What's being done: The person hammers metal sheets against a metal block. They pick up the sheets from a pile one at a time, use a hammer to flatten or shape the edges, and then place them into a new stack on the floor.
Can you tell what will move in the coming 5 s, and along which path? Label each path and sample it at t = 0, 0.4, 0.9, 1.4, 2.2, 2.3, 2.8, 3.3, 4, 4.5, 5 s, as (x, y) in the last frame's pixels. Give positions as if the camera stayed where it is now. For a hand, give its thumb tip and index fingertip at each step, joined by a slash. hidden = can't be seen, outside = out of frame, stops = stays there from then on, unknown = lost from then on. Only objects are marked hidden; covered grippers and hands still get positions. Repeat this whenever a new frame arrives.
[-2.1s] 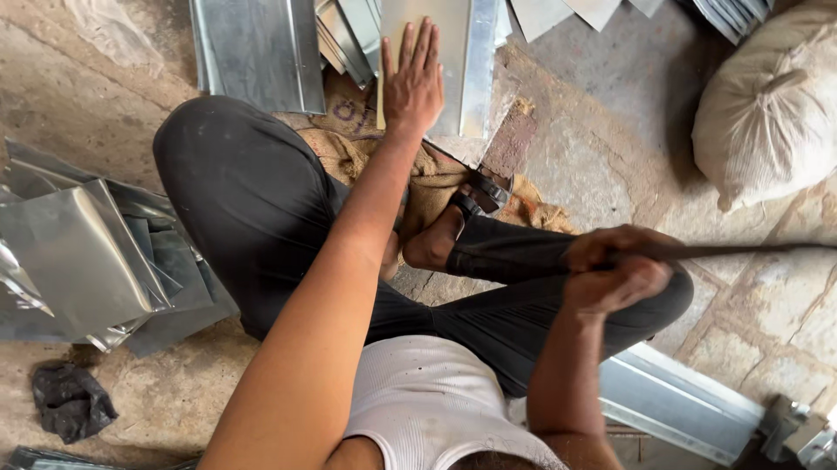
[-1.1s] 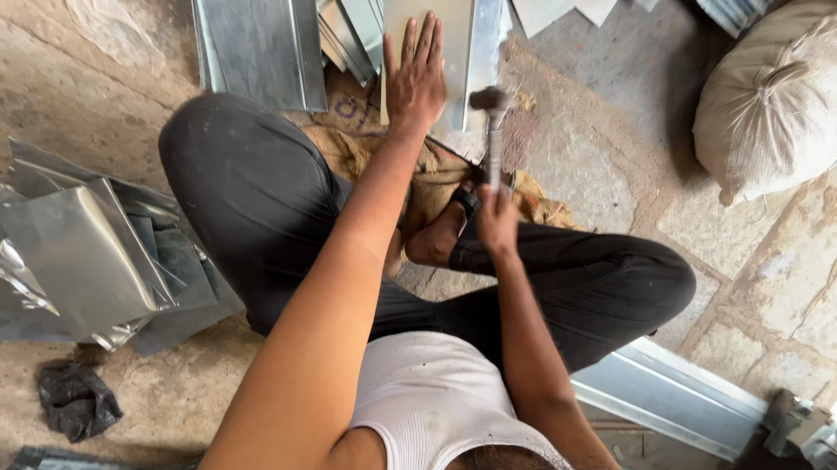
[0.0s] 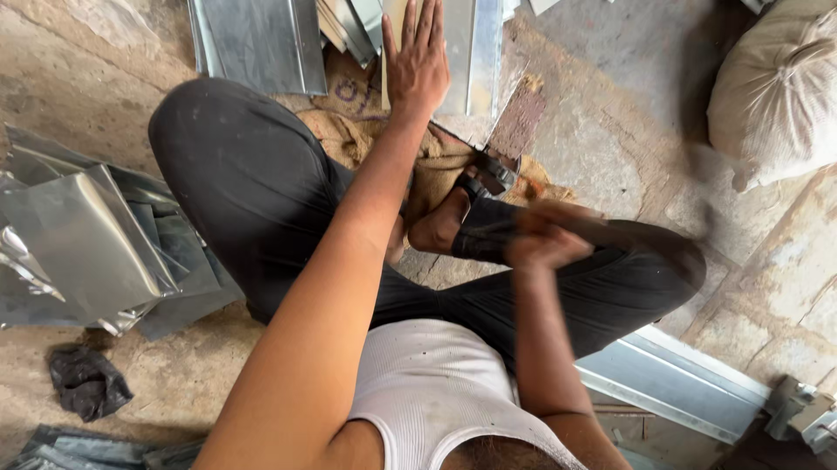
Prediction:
hammer: (641, 235) (638, 147) (616, 130) (552, 126) (747, 288) (624, 222) (586, 144) (675, 163) (625, 152) (626, 138) (559, 134)
left hand: (438, 41)/outside (436, 38)/outside (439, 48)/(436, 4) (440, 43)/(433, 7) (439, 41)/(431, 5) (439, 42)/(432, 8) (433, 44)/(432, 8) (419, 53)/(427, 0) (421, 52)/outside (428, 41)/outside (420, 52)/(436, 1)
right hand: (557, 217)/(545, 204) (570, 213)/(544, 216) (566, 198)/(537, 208) (539, 198)/(524, 217) (650, 270)/(618, 234) (541, 210)/(527, 206) (530, 171)/(518, 177) (587, 207)/(553, 196) (579, 174)/(595, 189) (549, 181)/(532, 172) (525, 184)/(506, 194)

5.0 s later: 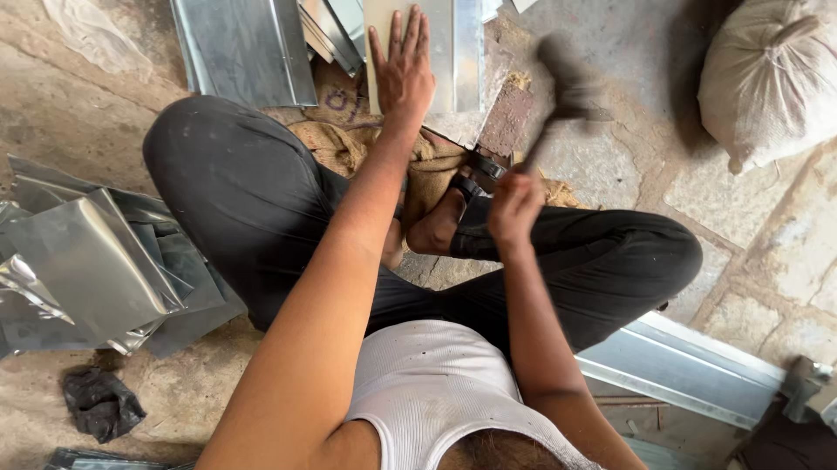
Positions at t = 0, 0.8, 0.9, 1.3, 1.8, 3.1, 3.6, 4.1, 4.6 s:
hammer: (549, 124) (520, 143) (523, 144) (524, 143) (518, 146) (613, 123) (494, 114) (673, 184) (769, 173)
metal sheet with folded edge: (424, 33) (419, 32) (418, 31) (427, 29) (416, 37) (420, 112) (417, 113) (421, 105) (424, 106)
left hand: (410, 58)/(421, 8) (430, 56)/(421, 14) (431, 58)/(422, 17) (445, 123)/(430, 70) (405, 99)/(419, 79) (433, 76)/(440, 37) (433, 74)/(441, 31) stops
right hand: (520, 175)/(502, 188) (510, 186)/(497, 205) (514, 180)/(500, 198) (512, 174)/(500, 191) (503, 176)/(488, 194) (586, 190)/(549, 197) (524, 169)/(509, 187) (607, 178)/(584, 157) (697, 197)/(649, 179)

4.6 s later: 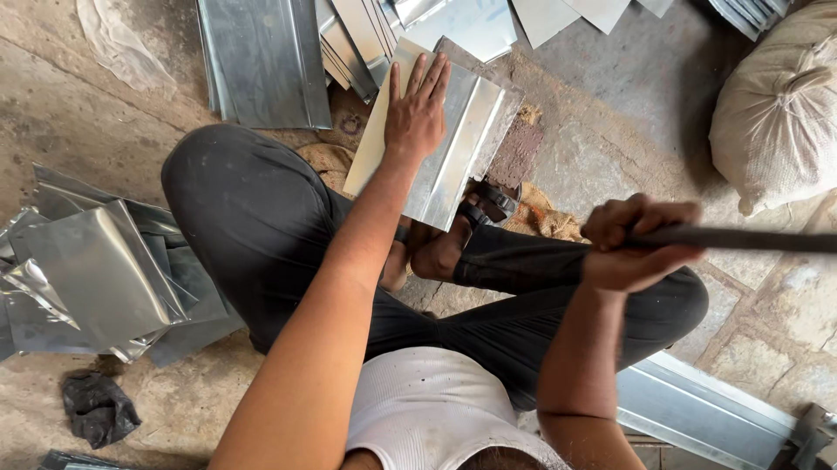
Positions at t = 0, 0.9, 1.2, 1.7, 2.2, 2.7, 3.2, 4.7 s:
hammer: (758, 240) (495, 132) (711, 163) (606, 98) (518, 113) (516, 131) (705, 224) (585, 93)
right hand: (687, 257)/(641, 232) (523, 178)/(506, 195) (641, 213)/(601, 199) (581, 168)/(558, 192) (524, 164)/(511, 187) (514, 189)/(522, 186) (581, 206)/(561, 198) (564, 168)/(544, 188)

